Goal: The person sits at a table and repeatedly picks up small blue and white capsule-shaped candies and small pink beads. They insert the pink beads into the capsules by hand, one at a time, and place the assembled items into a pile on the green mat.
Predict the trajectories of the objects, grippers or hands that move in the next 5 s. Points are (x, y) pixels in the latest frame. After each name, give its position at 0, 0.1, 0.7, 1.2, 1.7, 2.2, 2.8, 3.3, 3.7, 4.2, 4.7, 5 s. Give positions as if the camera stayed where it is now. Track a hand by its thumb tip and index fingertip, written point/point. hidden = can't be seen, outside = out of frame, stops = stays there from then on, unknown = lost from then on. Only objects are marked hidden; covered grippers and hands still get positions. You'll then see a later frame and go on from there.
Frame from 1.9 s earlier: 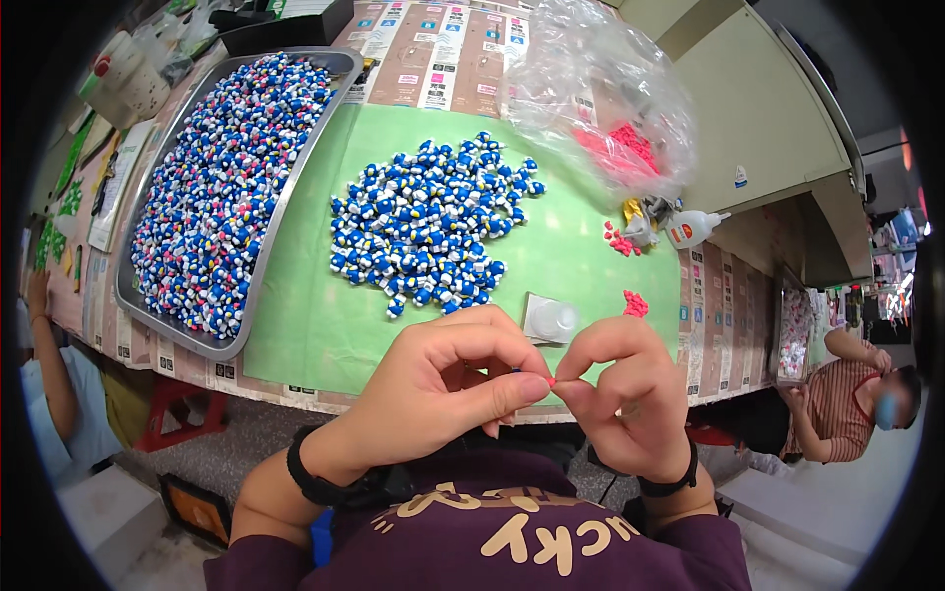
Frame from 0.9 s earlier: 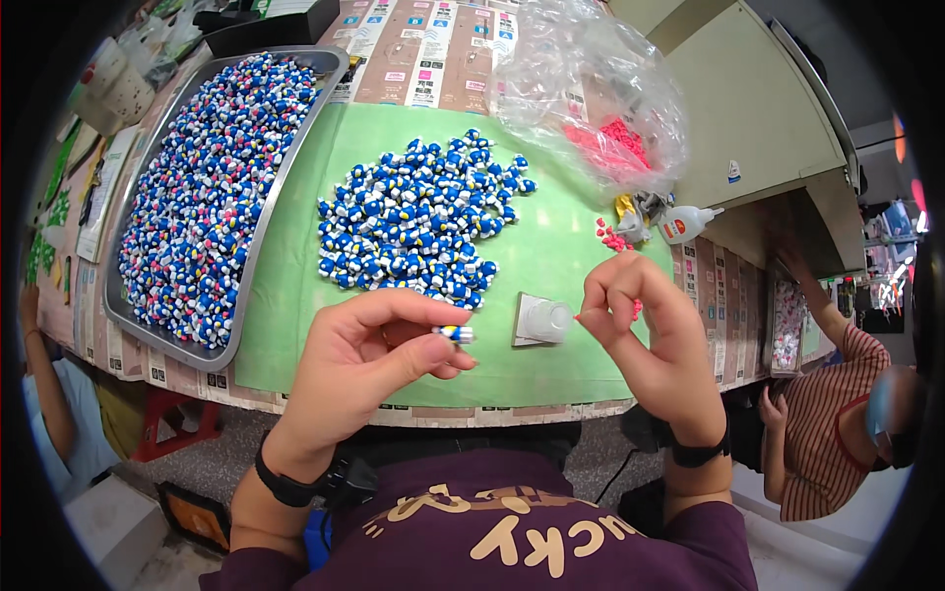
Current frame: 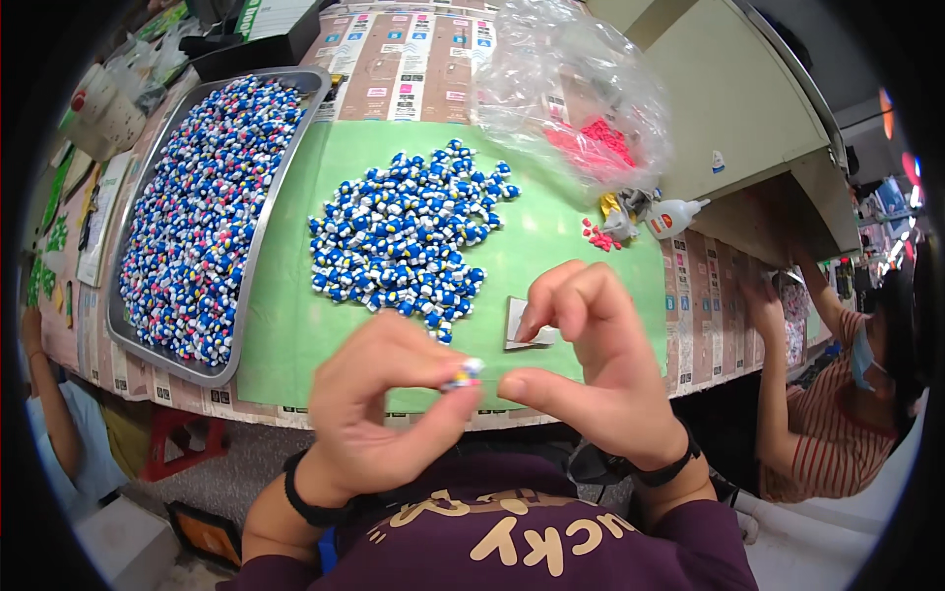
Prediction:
blue and white capsule: (462, 375) (340, 344) hidden hidden hidden hidden hidden hidden hidden hidden hidden hidden
blue and white capsule: hidden hidden (379, 318) (371, 320) (384, 328) (394, 328) hidden hidden hidden (459, 334) (492, 333) (509, 340)
small pink bead: hidden hidden hidden hidden hidden hidden hidden hidden hidden hidden (551, 335) (519, 351)
left hand: (456, 389)/(439, 368) (343, 355)/(316, 345) (379, 331)/(369, 314) (376, 331)/(377, 308) (382, 337)/(395, 313) (389, 337)/(406, 310) (453, 368)/(465, 356) (494, 382)/(489, 380) (511, 400)/(517, 394) (453, 353)/(461, 314) (476, 359)/(480, 317) (494, 366)/(492, 326)
right hand: (508, 381)/(566, 340) (578, 465)/(639, 410) outside (814, 567)/(798, 553) (618, 334)/(613, 290) (618, 305)/(621, 296) (582, 324)/(592, 316) (529, 408)/(550, 411) (550, 413)/(563, 411) (586, 314)/(584, 309) (562, 337)/(605, 338) (529, 355)/(578, 367)

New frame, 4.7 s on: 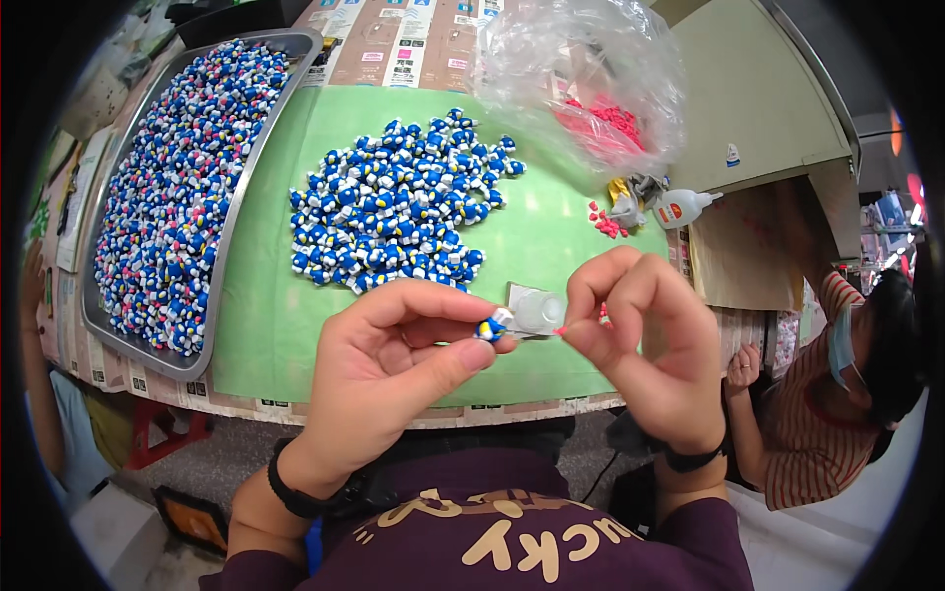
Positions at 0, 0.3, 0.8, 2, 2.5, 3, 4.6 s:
blue and white capsule: (493, 327) (513, 336) (430, 357) hidden hidden hidden hidden
blue and white capsule: hidden hidden hidden hidden (496, 399) hidden (379, 334)
small pink bead: (560, 331) (524, 350) hidden hidden hidden hidden hidden
small pink bead: hidden hidden hidden hidden (537, 400) (579, 313) hidden
left hand: (475, 356)/(480, 309) (494, 365)/(495, 320) (400, 363)/(393, 356) (465, 372)/(477, 348) (519, 411)/(532, 395) (480, 362)/(512, 342) (362, 346)/(352, 340)
right hand: (571, 334)/(621, 338) (535, 354)/(592, 371) (554, 349)/(626, 331) (594, 341)/(629, 355) (553, 410)/(595, 418) (594, 323)/(616, 326) (584, 329)/(640, 327)

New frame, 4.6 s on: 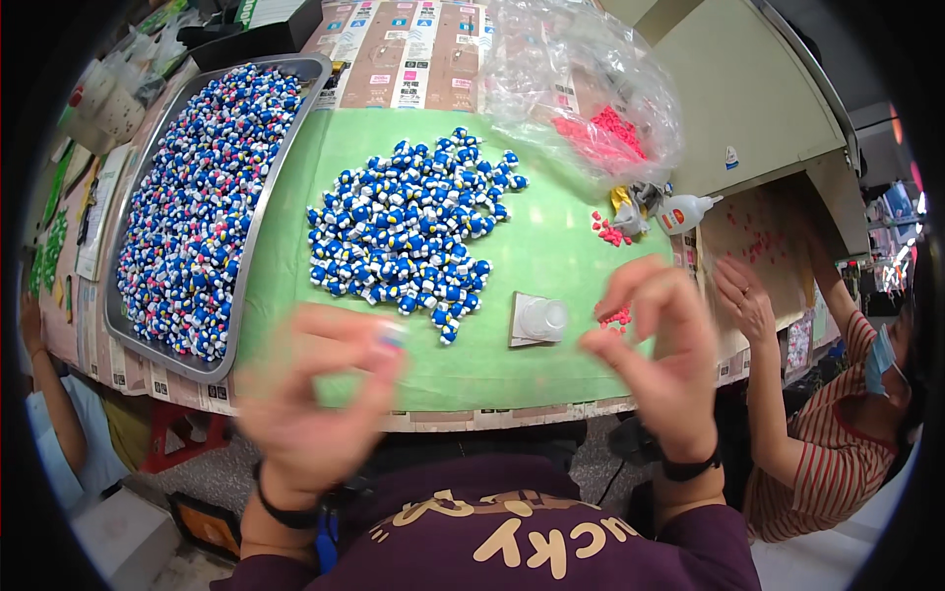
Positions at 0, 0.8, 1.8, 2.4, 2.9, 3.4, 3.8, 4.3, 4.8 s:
blue and white capsule: hidden hidden hidden hidden (446, 336) (489, 341) (518, 361) (189, 297) hidden
small pink bead: hidden hidden hidden hidden hidden (558, 338) (521, 370) hidden hidden
left hand: (374, 350)/(365, 343) (449, 349)/(448, 336) (531, 385)/(547, 366) (530, 386)/(537, 383) (444, 353)/(460, 322) (483, 365)/(485, 328) (505, 380)/(515, 361) (194, 300)/(175, 294) (439, 329)/(445, 309)
right hand: (584, 333)/(638, 330) (642, 304)/(647, 299) (581, 393)/(605, 393) (560, 423)/(575, 419) (593, 307)/(588, 307) (573, 342)/(611, 350) (529, 379)/(584, 388) (661, 295)/(705, 302) (653, 308)/(657, 304)

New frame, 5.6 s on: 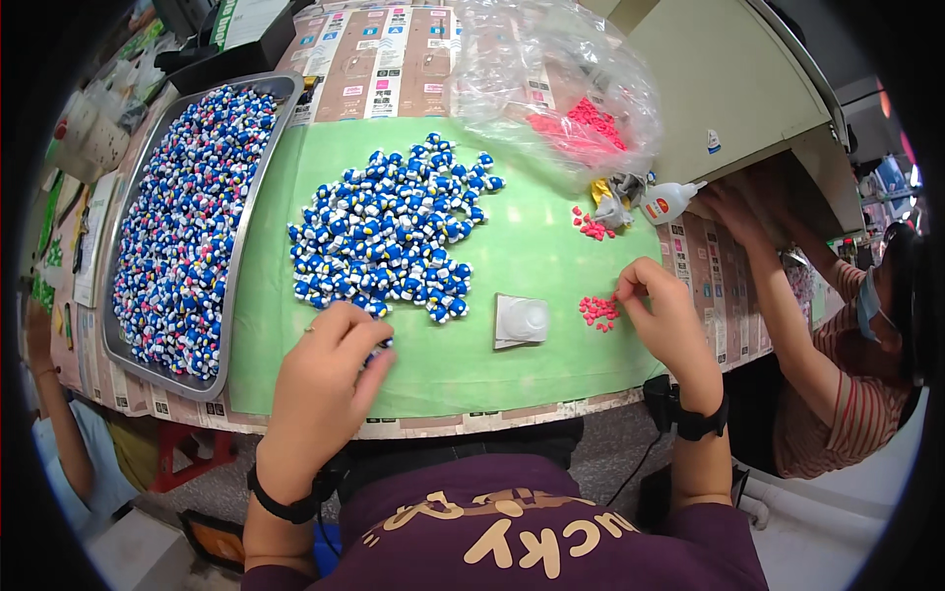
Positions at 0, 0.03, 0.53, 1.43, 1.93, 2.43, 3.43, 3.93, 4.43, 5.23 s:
blue and white capsule: (372, 359) (372, 359) (363, 349) (367, 334) (385, 345) (377, 345) (489, 380) (454, 355) (421, 331) (480, 341)
small pink bead: hidden hidden hidden hidden hidden hidden hidden (519, 402) (512, 382) (500, 347)
left hand: (382, 351)/(385, 328) (385, 356)/(388, 332) (382, 352)/(378, 331) (370, 347)/(378, 318) (390, 360)/(394, 330) (385, 364)/(368, 330) (497, 393)/(513, 371) (504, 415)/(513, 400) (415, 352)/(425, 319) (471, 371)/(459, 332)
right hand: (624, 294)/(628, 290) (625, 295)/(629, 290) (631, 296)/(634, 292) (635, 302)/(636, 299) (635, 269)/(634, 264) (631, 294)/(631, 286) (579, 343)/(597, 350) (544, 404)/(558, 410) (570, 307)/(559, 310) (517, 360)/(553, 366)

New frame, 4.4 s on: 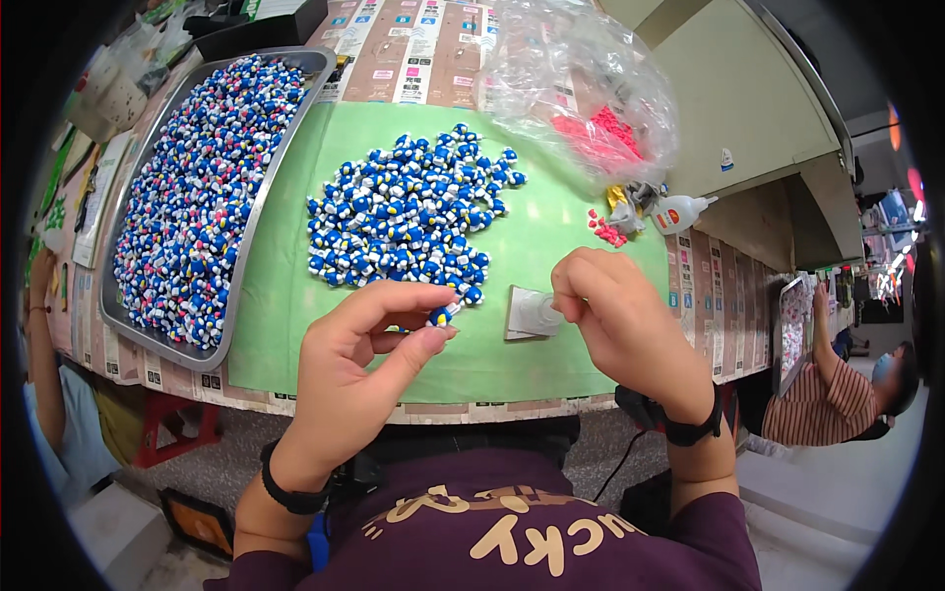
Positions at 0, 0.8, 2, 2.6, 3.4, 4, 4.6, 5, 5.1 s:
blue and white capsule: (442, 315) (505, 326) hidden hidden hidden hidden hidden hidden hidden
blue and white capsule: (407, 327) (407, 327) (407, 327) hidden hidden (455, 317) (484, 322) (505, 335) (510, 337)
small pink bead: (533, 370) (525, 333) hidden hidden hidden hidden hidden hidden hidden
small pink bead: hidden hidden hidden (564, 353) (540, 369) (567, 302) (557, 322) (515, 339) hidden
left hand: (432, 335)/(447, 303) (493, 356)/(486, 315) (370, 330)/(367, 299) (462, 374)/(471, 349) (515, 372)/(531, 359) (458, 330)/(476, 296) (476, 347)/(481, 305) (501, 364)/(498, 325) (505, 365)/(503, 333)
right hand: (585, 305)/(576, 305) (538, 348)/(578, 354) (609, 308)/(612, 307) (583, 358)/(590, 360) (548, 374)/(577, 386) (599, 305)/(592, 299) (570, 322)/(606, 324) (522, 344)/(568, 361) (519, 349)/(562, 366)

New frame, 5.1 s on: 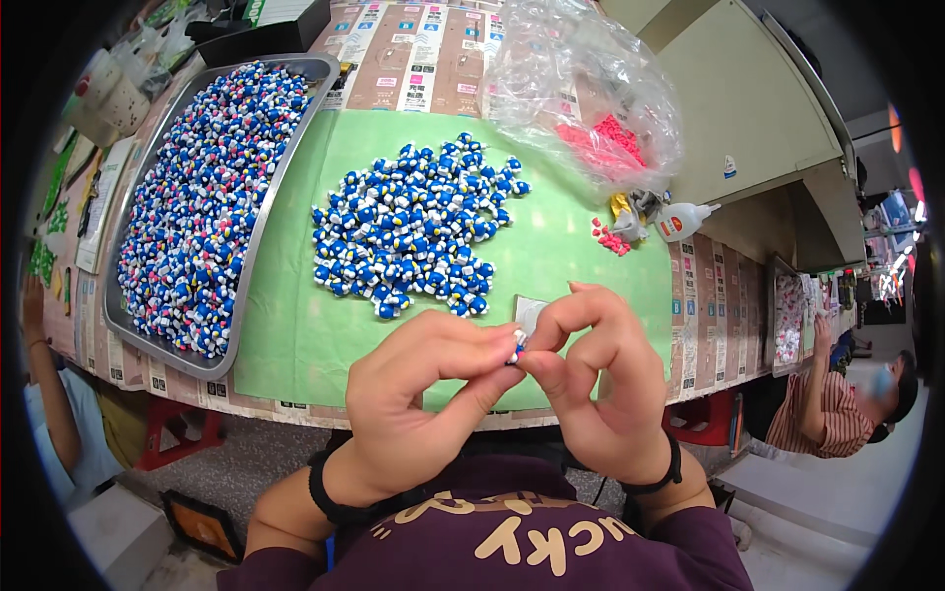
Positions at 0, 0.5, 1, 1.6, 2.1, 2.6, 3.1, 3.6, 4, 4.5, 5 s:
blue and white capsule: (515, 349) (268, 298) hidden hidden hidden hidden hidden hidden hidden hidden hidden
blue and white capsule: hidden hidden hidden hidden hidden (490, 388) (476, 362) (462, 338) (510, 346) (447, 347) hidden
small pink bead: hidden hidden hidden (597, 315) (565, 373) (532, 387) (576, 312) (551, 333) (522, 358) hidden hidden
left hand: (510, 376)/(509, 345) (267, 318)/(253, 315) (361, 315)/(358, 289) (386, 335)/(391, 319) (485, 367)/(501, 358) (510, 395)/(519, 385) (455, 356)/(474, 327) (457, 359)/(460, 322) (499, 373)/(500, 335) (422, 358)/(419, 353) (318, 300)/(307, 279)
right hand: (524, 360)/(566, 378) (627, 296)/(647, 294) (603, 308)/(606, 303) (607, 317)/(622, 319) (577, 375)/(600, 394) (544, 391)/(585, 397) (591, 313)/(607, 315) (582, 313)/(594, 316) (536, 363)/(584, 374) (581, 332)/(634, 332) (610, 309)/(612, 309)

